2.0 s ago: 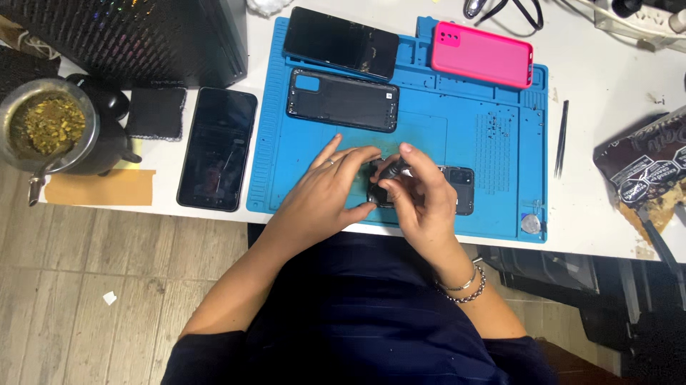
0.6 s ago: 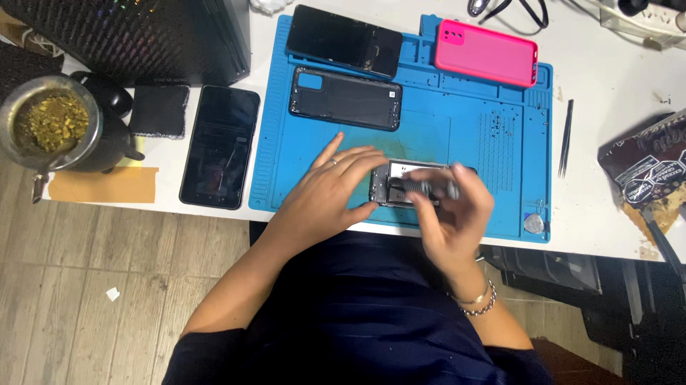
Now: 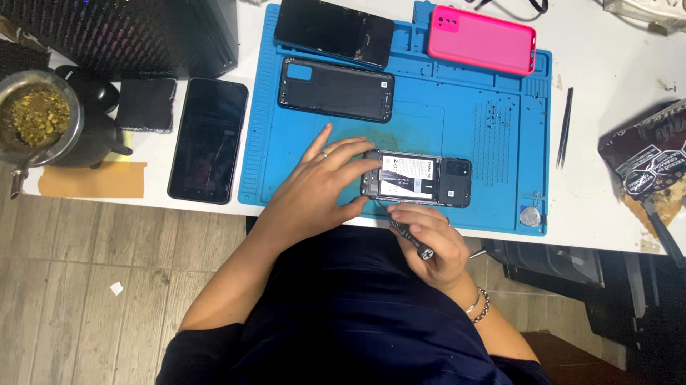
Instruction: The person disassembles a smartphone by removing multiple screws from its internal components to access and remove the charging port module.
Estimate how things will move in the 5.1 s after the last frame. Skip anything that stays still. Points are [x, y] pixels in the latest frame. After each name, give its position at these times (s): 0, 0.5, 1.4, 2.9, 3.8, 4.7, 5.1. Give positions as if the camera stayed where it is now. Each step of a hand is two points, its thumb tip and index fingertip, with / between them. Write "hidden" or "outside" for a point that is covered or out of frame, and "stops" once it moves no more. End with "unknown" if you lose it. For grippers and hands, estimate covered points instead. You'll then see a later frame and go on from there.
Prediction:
precision screwdriver: [408, 234] [412, 229] [412, 218] [378, 243] [393, 240] [430, 232] [436, 218]
small black phone speaker module: [371, 182] [371, 182] [371, 182] [371, 182] [372, 168] [318, 145] [321, 150]
right hand: [390, 228]/[407, 226] [392, 224]/[413, 217] [393, 216]/[422, 199] [374, 240]/[366, 253] [390, 235]/[382, 246] [416, 223]/[430, 237] [423, 215]/[442, 224]

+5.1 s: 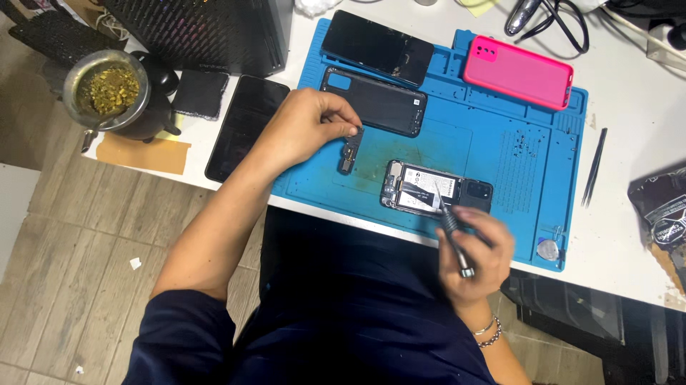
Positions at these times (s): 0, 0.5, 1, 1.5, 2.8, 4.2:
precision screwdriver: [451, 230] [385, 191] [374, 191] [375, 193] [374, 192] [361, 163]
right hand: [439, 226]/[456, 236] [378, 190]/[381, 188] [366, 195]/[367, 193] [370, 199]/[370, 197] [369, 201]/[370, 193] [359, 163]/[351, 156]

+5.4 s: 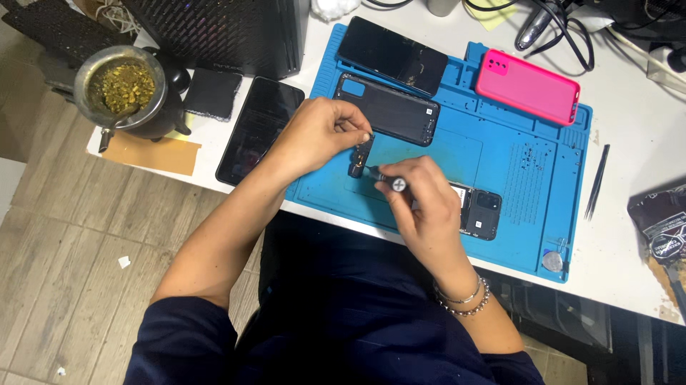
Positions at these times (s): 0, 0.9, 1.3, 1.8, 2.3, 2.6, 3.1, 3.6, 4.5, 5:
precision screwdriver: [386, 179] [399, 170] [396, 170] [386, 176] [351, 187] [377, 196] [434, 188] [393, 211] [373, 195] [370, 203]
small black phone speaker module: [360, 156] [362, 161] [362, 161] [365, 164] [362, 159] [365, 170] [359, 157] [355, 179] [355, 171] [353, 172]
left hand: [363, 137]/[368, 134] [365, 140]/[370, 138] [365, 140]/[370, 138] [368, 143]/[373, 140] [366, 141]/[369, 139] [370, 150]/[375, 147] [364, 140]/[372, 137] [352, 183]/[355, 187] [349, 175]/[357, 182] [344, 177]/[356, 184]
right hand: [379, 179]/[381, 174] [400, 170]/[395, 161] [397, 172]/[390, 162] [386, 176]/[384, 168] [360, 197]/[350, 172] [371, 190]/[362, 178] [428, 190]/[437, 180] [388, 218]/[401, 214] [374, 207]/[383, 212] [367, 213]/[377, 219]

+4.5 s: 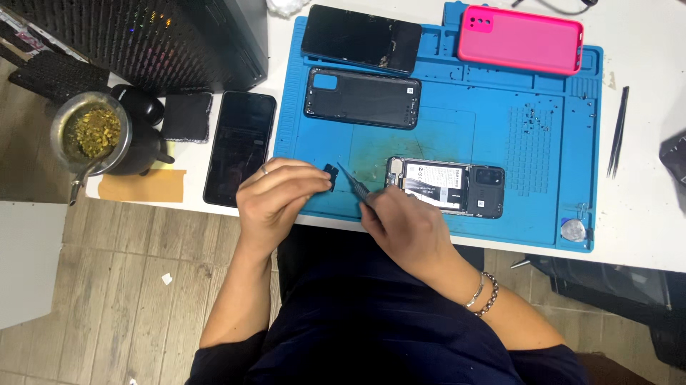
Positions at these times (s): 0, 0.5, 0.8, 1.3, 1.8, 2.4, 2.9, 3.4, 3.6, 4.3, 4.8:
precision screwdriver: [362, 194] [358, 203] [362, 195] [363, 194] [365, 176] [353, 178] [355, 160] [489, 181] [538, 187] [527, 188] [473, 199]
small black phone speaker module: [329, 178] [327, 179] [327, 181] [327, 182] [336, 177] [329, 177] [312, 169] [338, 167] [381, 201] [391, 165] [407, 175]
left hand: [324, 183]/[333, 189] [319, 186]/[332, 192] [319, 189]/[330, 194] [316, 190]/[329, 194] [321, 180]/[335, 184] [315, 173]/[326, 179] [301, 163]/[312, 166] [312, 159]/[313, 144] [350, 191]/[360, 201] [367, 170]/[369, 157] [385, 179]/[389, 170]
right hand: [365, 206]/[375, 210] [357, 215]/[369, 219] [360, 210]/[376, 220] [362, 208]/[377, 218] [361, 178]/[354, 176] [348, 178]/[343, 177] [356, 167]/[351, 158] [466, 170]/[461, 167] [515, 172]/[509, 167] [510, 175]/[505, 173] [455, 185]/[461, 181]

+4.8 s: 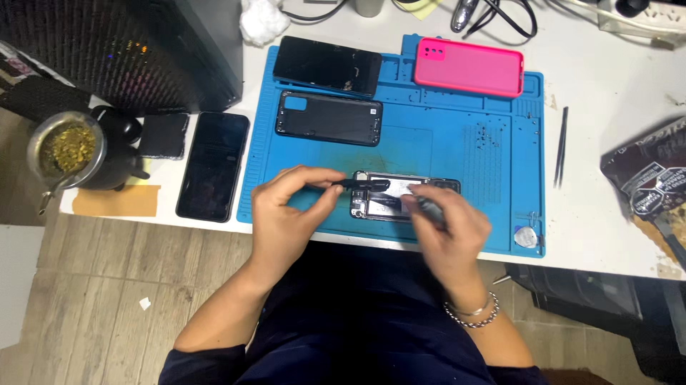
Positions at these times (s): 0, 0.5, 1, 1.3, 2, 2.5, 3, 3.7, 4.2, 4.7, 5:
precision screwdriver: [427, 206] [393, 197] [338, 173] [323, 173] [475, 167] [500, 172] [518, 179] [469, 152] [463, 152] [446, 154] [449, 151]
small black phone speaker module: [362, 184] [347, 186] [276, 161] [261, 157] [349, 159] [357, 156] [351, 153] stops
left hand: [343, 188]/[345, 180] [325, 193]/[329, 186] [259, 174]/[261, 167] [243, 166]/[244, 158] [333, 160]/[338, 148] [350, 163]/[352, 153] [411, 222]/[413, 178] [406, 228]/[414, 185] [404, 227]/[414, 195] stops
right hand: [411, 194]/[415, 190] [376, 183]/[378, 182] [333, 175]/[330, 171] [322, 181]/[317, 172] [453, 165]/[451, 159] [497, 179]/[513, 162] [514, 176]/[518, 167] [454, 157]/[488, 127] [453, 159]/[479, 126] [443, 165]/[453, 130] [436, 165]/[457, 124]

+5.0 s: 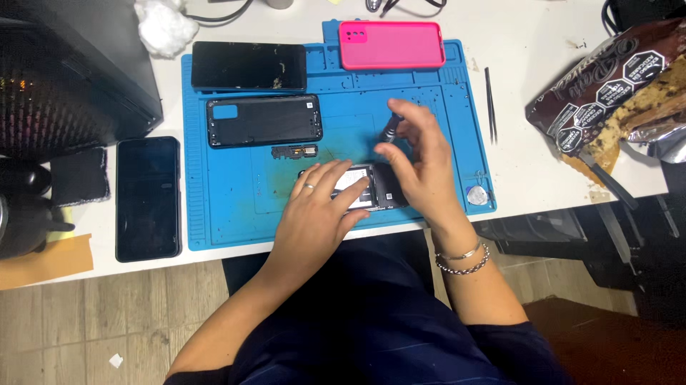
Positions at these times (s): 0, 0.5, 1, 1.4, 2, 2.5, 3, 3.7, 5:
right hand: [380, 146]/[391, 103] [391, 144]/[397, 100] [381, 149]/[396, 105] [380, 149]/[394, 103] [382, 148]/[395, 99] [389, 148]/[395, 100] [393, 143]/[396, 96] [394, 145]/[400, 95] [388, 129]/[405, 81]

